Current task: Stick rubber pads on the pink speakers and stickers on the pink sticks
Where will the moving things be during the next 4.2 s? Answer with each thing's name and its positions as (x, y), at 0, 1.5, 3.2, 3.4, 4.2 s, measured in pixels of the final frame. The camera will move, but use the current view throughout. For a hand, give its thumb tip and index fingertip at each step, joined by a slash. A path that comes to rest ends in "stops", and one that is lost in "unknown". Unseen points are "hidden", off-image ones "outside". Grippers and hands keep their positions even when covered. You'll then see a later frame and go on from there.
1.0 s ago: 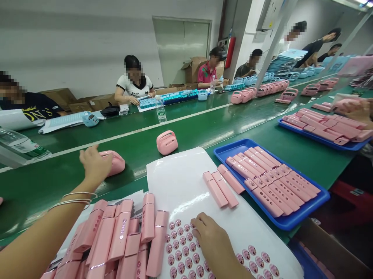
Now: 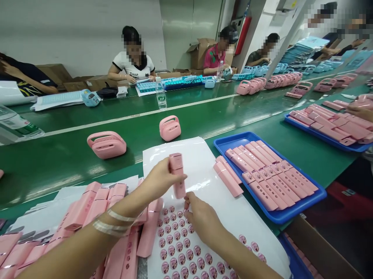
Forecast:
pink stick: (178, 175) (176, 248) (235, 155) (234, 161) (234, 161)
pink stick: (227, 180) (227, 180) (227, 180) (221, 176) (191, 194)
left hand: (188, 175)/(183, 165) (183, 237)/(179, 214) unknown
right hand: (191, 213)/(185, 204) (184, 219)/(192, 210) (231, 157)/(232, 156) (225, 179)/(227, 178) (176, 208)/(171, 198)

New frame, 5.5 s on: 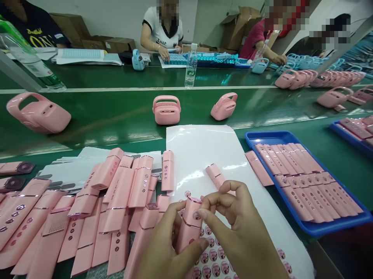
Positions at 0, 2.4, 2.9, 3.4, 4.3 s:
pink stick: (189, 225) (284, 138) stops
pink stick: hidden hidden (166, 230) (198, 225) (208, 226)
right hand: (203, 203)/(216, 194) (212, 209)/(203, 199) (206, 200)/(203, 190) (208, 197)/(214, 188) (214, 215)/(214, 205)

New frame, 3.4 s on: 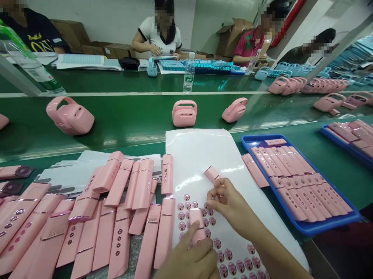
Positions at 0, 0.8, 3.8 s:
pink stick: (197, 226) (206, 229) (280, 141)
left hand: (218, 257)/(213, 264) (228, 267)/(227, 267) (187, 228)/(186, 210)
right hand: (206, 199)/(212, 190) (213, 216)/(212, 206) (223, 200)/(233, 198)

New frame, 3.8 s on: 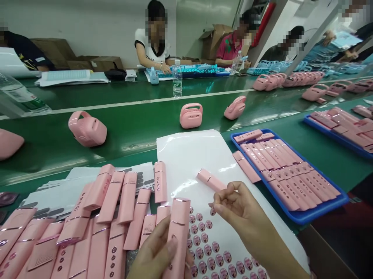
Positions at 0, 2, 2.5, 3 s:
pink stick: (178, 236) (207, 212) (288, 186) (287, 191)
right hand: (214, 202)/(224, 198) (211, 225)/(206, 201) (279, 180)/(280, 171) (275, 187)/(276, 183)

